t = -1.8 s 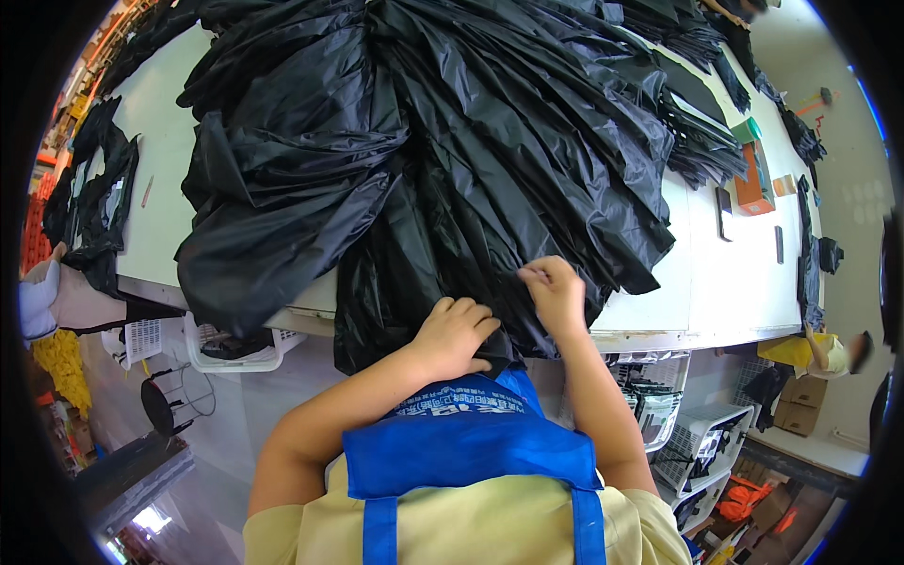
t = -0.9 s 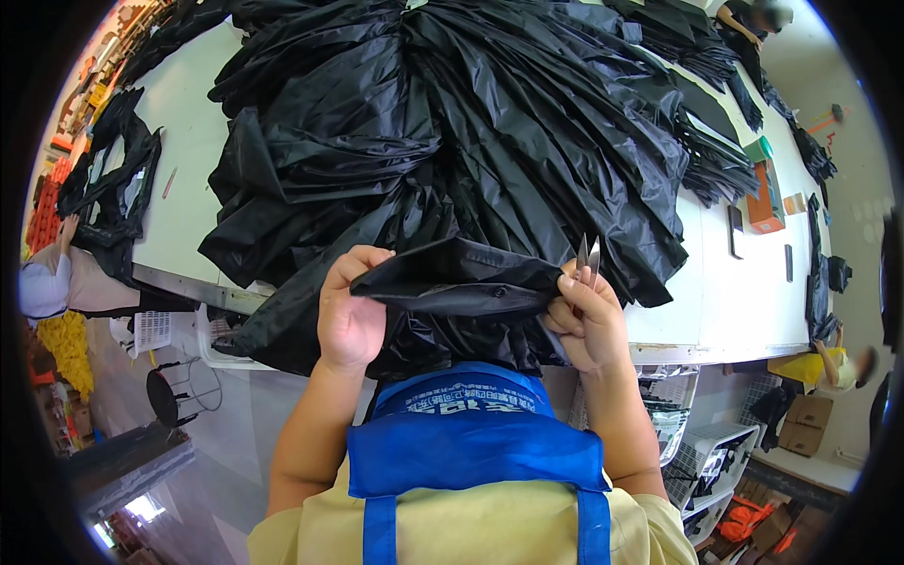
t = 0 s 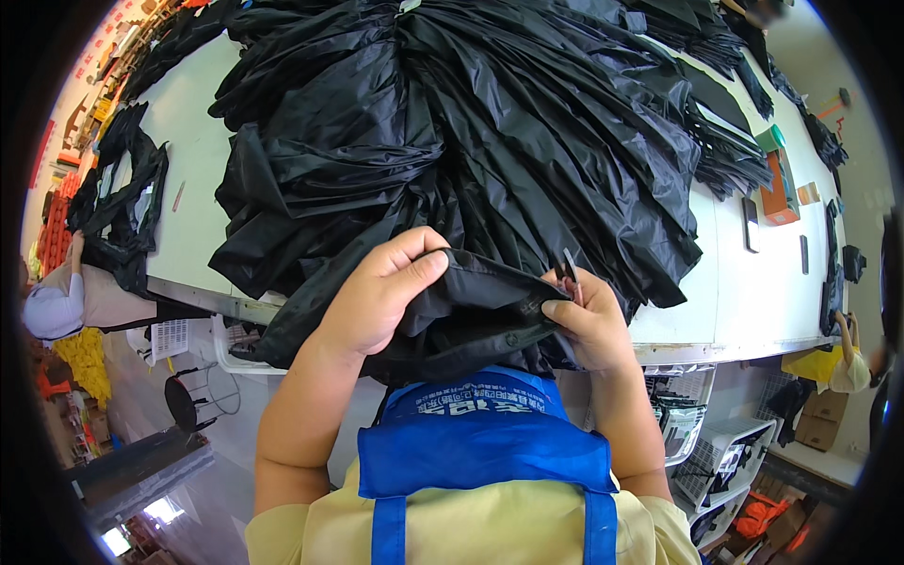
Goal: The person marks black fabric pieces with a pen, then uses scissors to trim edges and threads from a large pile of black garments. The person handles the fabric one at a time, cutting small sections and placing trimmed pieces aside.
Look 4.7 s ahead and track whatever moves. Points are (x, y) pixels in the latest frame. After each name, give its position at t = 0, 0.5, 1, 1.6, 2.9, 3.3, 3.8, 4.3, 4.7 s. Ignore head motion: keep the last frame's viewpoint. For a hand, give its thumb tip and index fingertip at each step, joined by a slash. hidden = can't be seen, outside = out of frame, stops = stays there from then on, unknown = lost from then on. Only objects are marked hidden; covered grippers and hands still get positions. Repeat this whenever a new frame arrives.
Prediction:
metal thread snips: (569, 278) (565, 264) (535, 287) (554, 327) (493, 382) (556, 318) (528, 317) (513, 326) (526, 328)
black garment piece: (477, 308) (474, 295) (473, 322) (482, 324) (488, 326) (487, 328) (487, 337) (481, 347) (477, 347)
left hand: (445, 259)/(450, 269) (420, 233)/(424, 245) (487, 294)/(473, 293) (471, 284)/(479, 286) (487, 298)/(489, 284) (487, 294)/(485, 279) (488, 298)/(488, 284) (492, 307)/(496, 292) (479, 307)/(484, 294)
right hand: (542, 309)/(536, 288) (543, 309)/(531, 275) (509, 309)/(535, 270) (527, 315)/(540, 289) (505, 379)/(502, 348) (552, 334)/(565, 300) (544, 334)/(551, 305) (532, 341)/(534, 309) (528, 344)/(540, 305)

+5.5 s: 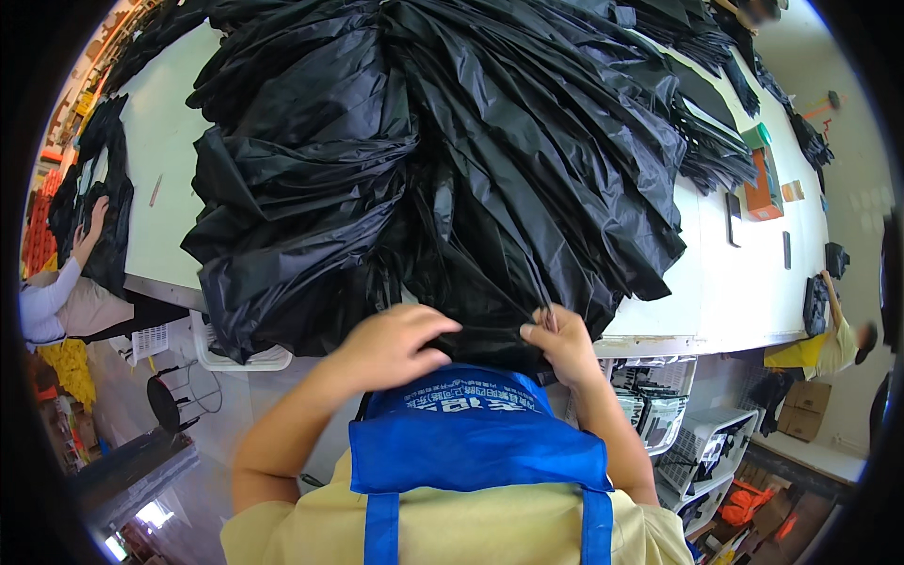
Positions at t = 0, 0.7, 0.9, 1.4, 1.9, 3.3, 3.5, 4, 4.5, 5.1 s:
metal thread snips: (549, 319) (541, 306) (552, 338) (566, 302) (528, 359) (558, 327) (556, 323) (548, 323) (537, 340) (531, 337)
black garment piece: (275, 290) (311, 331) stops
black garment piece: (487, 328) (487, 305) (489, 335) (499, 345) (486, 342) (512, 350) (511, 357) (503, 362) stops
left hand: (439, 357)/(447, 319) (475, 337)/(474, 294) (470, 341)/(486, 318) (475, 344)/(493, 337) (478, 328)/(493, 334) (490, 344)/(493, 331) (493, 345)/(491, 335) (485, 343)/(481, 350) (489, 337)/(484, 339) (486, 340)/(481, 338)
right hand: (522, 326)/(534, 330) (485, 356)/(509, 265) (515, 342)/(529, 303) (537, 314)/(532, 316) (533, 348)/(521, 332) (520, 331)/(521, 329) (520, 329)/(521, 330) (515, 334)/(519, 330) (536, 361)/(555, 333) (537, 354)/(555, 329)

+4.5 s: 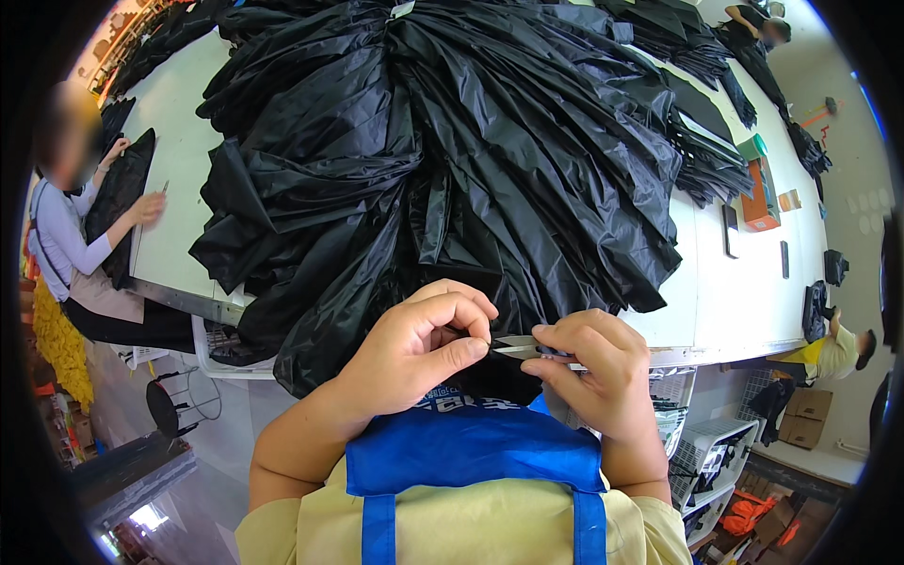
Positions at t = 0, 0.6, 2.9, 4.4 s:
metal thread snips: (531, 347) (526, 345) (514, 354) (601, 294)
black garment piece: (497, 370) (497, 369) (493, 377) (521, 353)
left hand: (486, 345)/(482, 346) (483, 347)/(479, 345) (486, 343)/(489, 332) (425, 415)/(417, 394)
right hand: (530, 368)/(548, 341) (532, 361)/(548, 337) (537, 376)/(545, 344) (572, 313)/(568, 317)

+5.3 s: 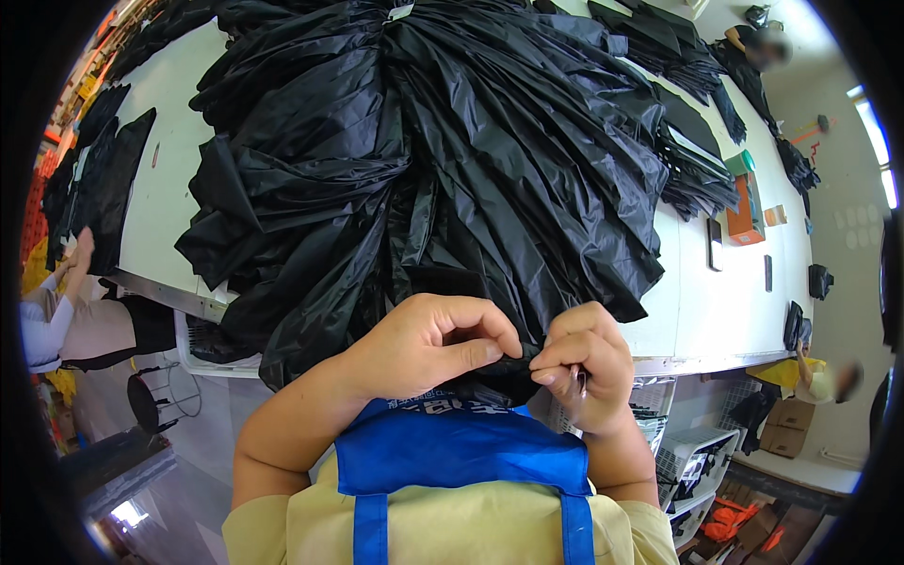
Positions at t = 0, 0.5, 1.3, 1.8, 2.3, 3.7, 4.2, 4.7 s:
metal thread snips: (579, 379) (539, 444) (568, 369) (562, 368) (539, 384) (455, 295) (496, 257) (482, 243)
black garment piece: (508, 373) (520, 373) (513, 374) (521, 371) (515, 376) (297, 266) (289, 316) (289, 316)
black garment piece: hidden hidden hidden hidden hidden (422, 293) (444, 285) (443, 300)
left hand: (501, 361)/(511, 350) (492, 376)/(513, 351) (478, 378)/(511, 353) (460, 375)/(494, 341) (463, 382)/(490, 350) (365, 291)/(363, 255) (427, 301)/(424, 271) (411, 291)/(428, 288)
right hand: (524, 375)/(536, 362) (521, 457)/(527, 408) (555, 389)/(585, 353) (551, 386)/(573, 354) (543, 372)/(542, 363) (452, 314)/(442, 304) (458, 276)/(461, 256) (455, 261)/(451, 263)

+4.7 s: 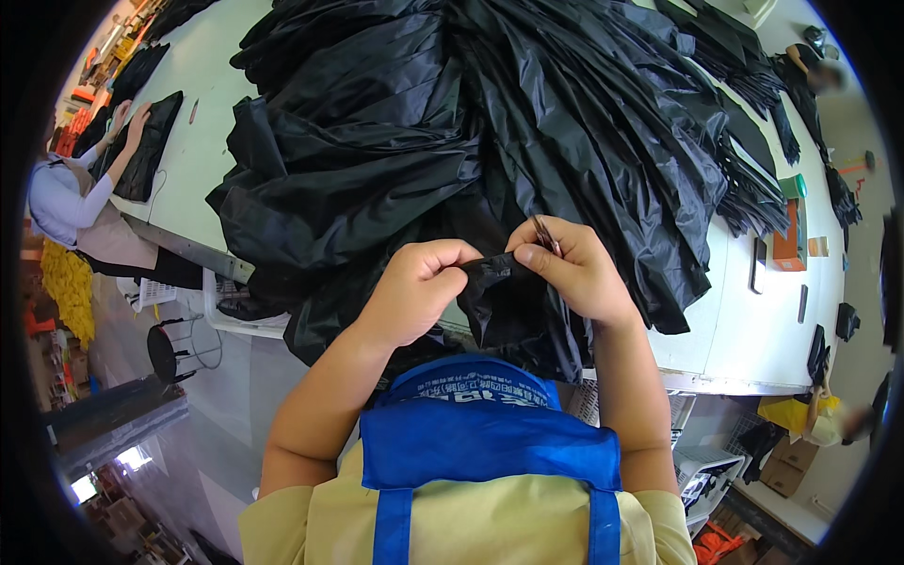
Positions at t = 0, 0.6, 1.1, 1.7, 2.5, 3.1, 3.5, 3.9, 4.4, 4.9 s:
metal thread snips: (547, 239) (531, 293) (557, 276) (511, 272) (510, 262) (506, 267) (511, 268) (505, 356) (495, 359) (515, 326)
black garment piece: (497, 294) (496, 281) (508, 286) (496, 291) (491, 287) (488, 290) (487, 290) (486, 271) (457, 293) (455, 287)
left hand: (463, 279)/(482, 279) (481, 260)/(490, 265) (478, 267)/(493, 269) (475, 273)/(489, 277) (466, 253)/(492, 257) (463, 254)/(487, 257) (465, 255)/(489, 258) (453, 273)/(457, 223) (421, 298)/(448, 281) (417, 293)/(442, 272)
right hand: (516, 253)/(510, 255) (531, 294)/(522, 272) (557, 287)/(560, 252) (525, 291)/(518, 244) (531, 284)/(530, 235) (524, 287)/(524, 240) (523, 286)/(523, 242) (504, 342)/(514, 311) (504, 346)/(503, 330) (509, 343)/(524, 317)

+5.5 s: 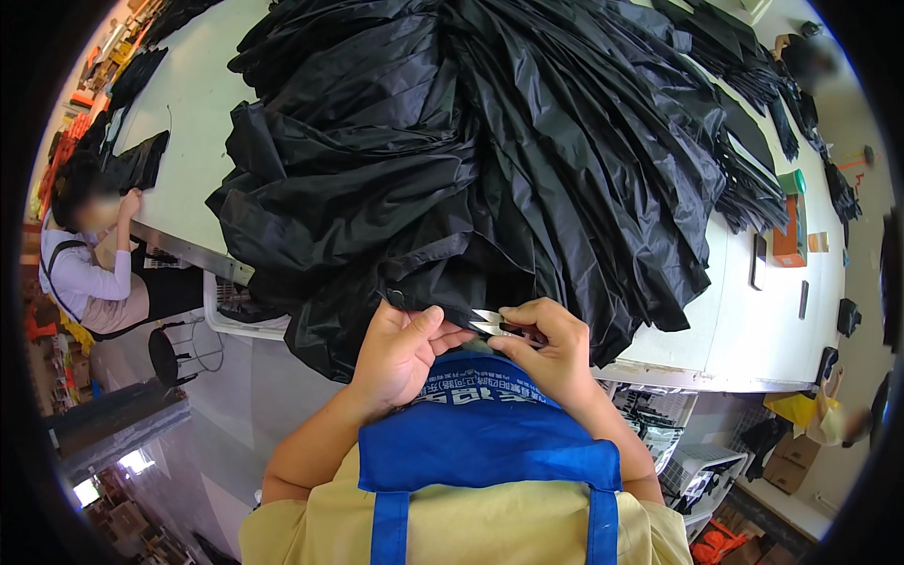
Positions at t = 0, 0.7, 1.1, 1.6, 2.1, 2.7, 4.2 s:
metal thread snips: (500, 325) (495, 310) (507, 303) (525, 293) (655, 355) (508, 334) (509, 336)
black garment piece: (452, 287) (447, 286) (438, 282) (439, 279) (427, 270) (430, 276) (438, 283)
left hand: (435, 310)/(444, 282) (426, 307)/(438, 277) (394, 294)/(407, 256) (405, 295)/(412, 250) (389, 282)/(402, 241) (386, 284)/(415, 256) (405, 294)/(431, 263)
right hand: (494, 344)/(508, 318) (489, 322)/(501, 301) (565, 308)/(561, 288) (511, 273)/(507, 264) (636, 368)/(640, 352) (498, 345)/(510, 329) (475, 362)/(496, 319)

